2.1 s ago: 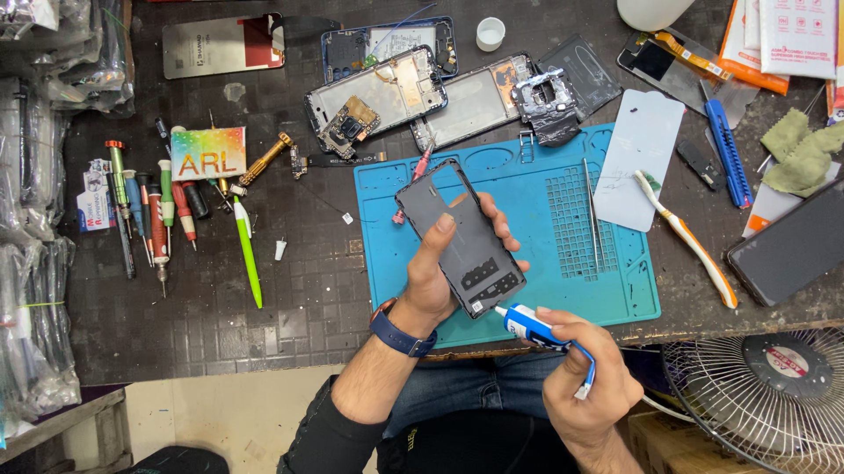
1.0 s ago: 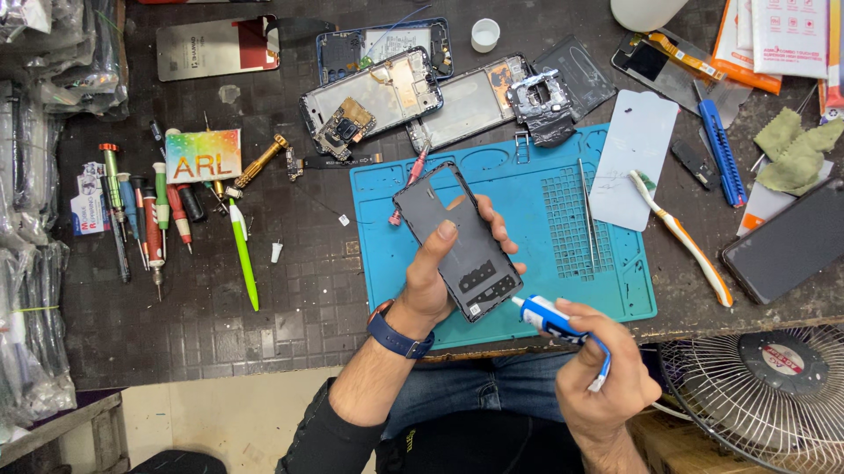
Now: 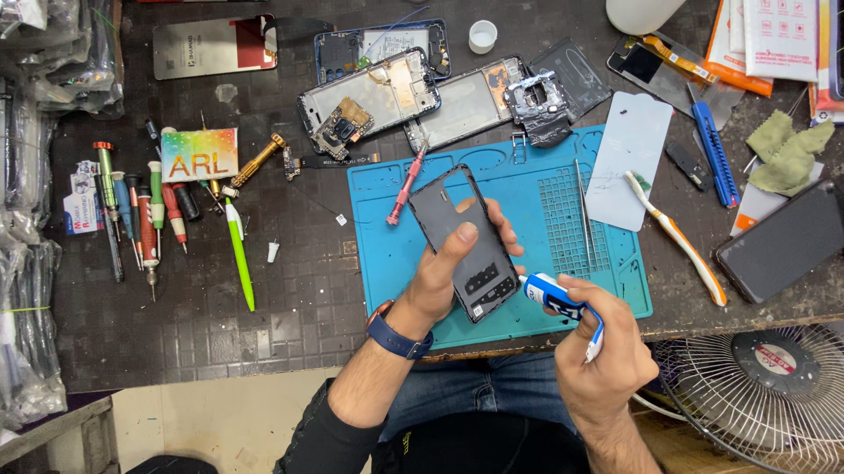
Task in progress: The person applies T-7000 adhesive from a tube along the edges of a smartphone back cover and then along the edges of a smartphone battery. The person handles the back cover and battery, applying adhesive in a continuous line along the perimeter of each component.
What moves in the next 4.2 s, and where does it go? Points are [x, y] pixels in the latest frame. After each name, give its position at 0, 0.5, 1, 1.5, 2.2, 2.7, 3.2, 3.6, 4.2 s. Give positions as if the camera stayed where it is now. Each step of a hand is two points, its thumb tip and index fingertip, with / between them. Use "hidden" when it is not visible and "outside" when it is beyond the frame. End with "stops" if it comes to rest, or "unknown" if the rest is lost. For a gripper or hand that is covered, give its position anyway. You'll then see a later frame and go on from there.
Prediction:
black phone back cover: [464, 244] [475, 248] [484, 254] [487, 257] [498, 295] stops
blue T-7000 adhesive tube: [561, 300] [553, 298] [554, 294] [557, 272] [537, 305] [530, 299] [529, 298] [505, 326] [524, 296]
left hand: [469, 227]/[500, 218] [466, 222]/[516, 227] [452, 231]/[528, 234] [433, 223]/[533, 234] [468, 214]/[543, 281] [467, 216]/[544, 286] [463, 218]/[537, 286] [466, 216]/[532, 280] [463, 221]/[529, 288]
right hand: [587, 293]/[582, 286] [576, 288]/[571, 275] [579, 282]/[573, 267] [583, 264]/[584, 254] [566, 304]/[546, 293] [557, 298]/[544, 287] [558, 302]/[541, 290] [536, 319]/[520, 307] [559, 292]/[542, 278]

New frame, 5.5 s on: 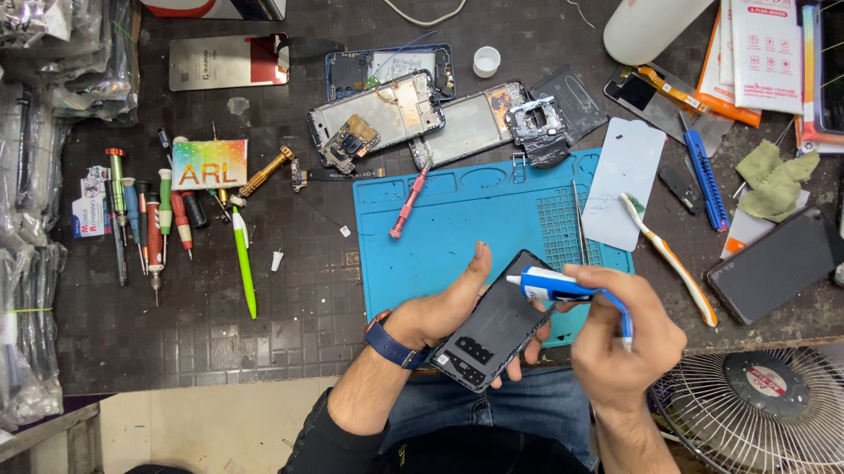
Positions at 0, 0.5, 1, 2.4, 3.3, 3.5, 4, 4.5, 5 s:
blue T-7000 adhesive tube: [564, 288] [654, 159] [623, 200] [583, 250] [616, 259] [614, 260] [615, 270] [623, 266] [625, 262]
left hand: [476, 242]/[544, 323] [451, 233]/[538, 318] [429, 236]/[534, 284] [487, 255]/[544, 316] [481, 251]/[539, 304] [483, 251]/[542, 306] [478, 253]/[535, 302] [481, 253]/[540, 316] [483, 252]/[539, 310]
right hand: [601, 279]/[591, 273] [675, 156]/[656, 148] [646, 188]/[626, 174] [622, 242]/[601, 228] [658, 239]/[647, 225] [654, 229]/[644, 226] [654, 243]/[642, 232] [667, 244]/[648, 229] [670, 244]/[647, 227]

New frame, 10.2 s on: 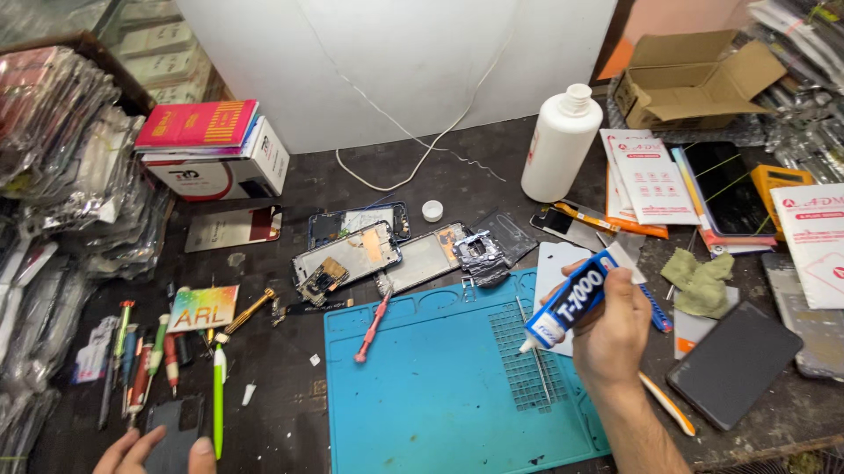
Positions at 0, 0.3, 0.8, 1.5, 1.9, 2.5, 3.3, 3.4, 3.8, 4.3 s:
black phone back cover: [174, 432] [181, 416] stops
blue T-7000 adhesive tube: [574, 299] [567, 300] [567, 293] [516, 312] [444, 342] [460, 391] [470, 387] [469, 387] [461, 379] [460, 380]
small white tube cap: [248, 394] [248, 394] [256, 390] [448, 333] [428, 320] [485, 358] [527, 296] [520, 302] [521, 298] [522, 294]
left hand: [199, 442]/[161, 438] [251, 428]/[224, 408] [261, 398]/[251, 396] [437, 327]/[464, 348] [418, 324]/[444, 346] [475, 359]/[490, 370] [470, 387]/[443, 400] [473, 386]/[456, 403] [469, 389]/[427, 384] [459, 395]/[440, 367]
right hand: [628, 267]/[574, 271] [605, 268]/[563, 274] [574, 275]/[551, 272] [511, 317]/[509, 289] [485, 399]/[470, 346] [489, 358]/[490, 343] [525, 299]/[530, 291] [518, 302]/[527, 295] [527, 295]/[511, 283] [515, 301]/[507, 291]

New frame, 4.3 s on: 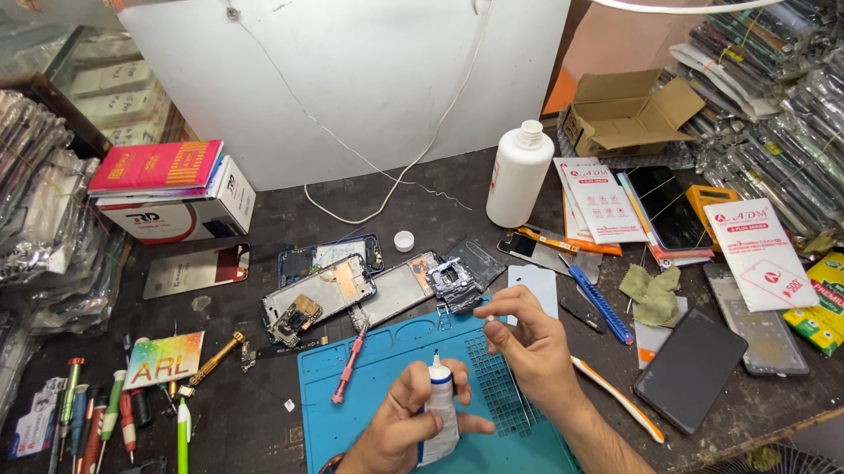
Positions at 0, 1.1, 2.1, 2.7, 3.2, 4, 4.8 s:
blue T-7000 adhesive tube: [438, 412] [447, 418] [448, 419] stops
small white tube cap: [493, 320] [463, 357] [462, 361] [463, 363] [456, 379] [457, 390] [458, 395]
left hand: [437, 428]/[417, 400] [463, 426]/[473, 389] [460, 433]/[476, 391] [461, 436]/[480, 390] [462, 434]/[484, 382] [462, 438]/[482, 385] [465, 445]/[481, 397]
right hand: [487, 327]/[478, 318] [474, 352]/[462, 342] [472, 357]/[463, 348] [471, 363]/[461, 352] [466, 372]/[459, 367] [462, 388]/[464, 384] [470, 395]/[465, 387]

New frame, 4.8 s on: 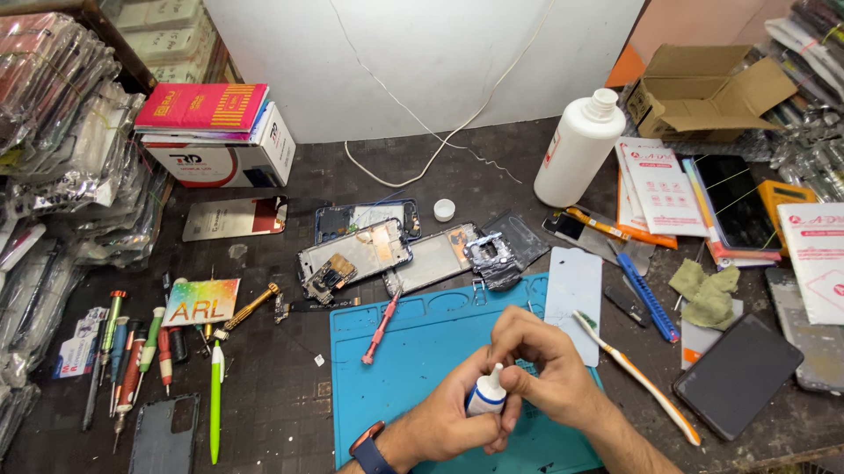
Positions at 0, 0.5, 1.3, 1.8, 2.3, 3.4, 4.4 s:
blue T-7000 adhesive tube: [484, 402] [465, 396] [350, 353] [270, 344] [267, 342] [255, 374] [255, 374]
small white tube cap: [496, 373] [458, 339] [354, 311] [276, 319] [277, 316] [285, 319] [285, 319]
metal tweezers: hidden hidden [546, 381] [546, 381] [546, 381] [548, 352] hidden
left hand: [495, 422]/[515, 376] [444, 371]/[480, 344] [369, 345]/[348, 320] [279, 344]/[251, 325] [283, 342]/[248, 316] [450, 350]/[449, 341] [447, 345]/[443, 336]
right hand: [508, 374]/[500, 365] [529, 337]/[509, 343] [559, 307]/[535, 325] [568, 298]/[539, 321] [673, 279]/[618, 303] [532, 323]/[548, 327] [561, 285]/[572, 290]

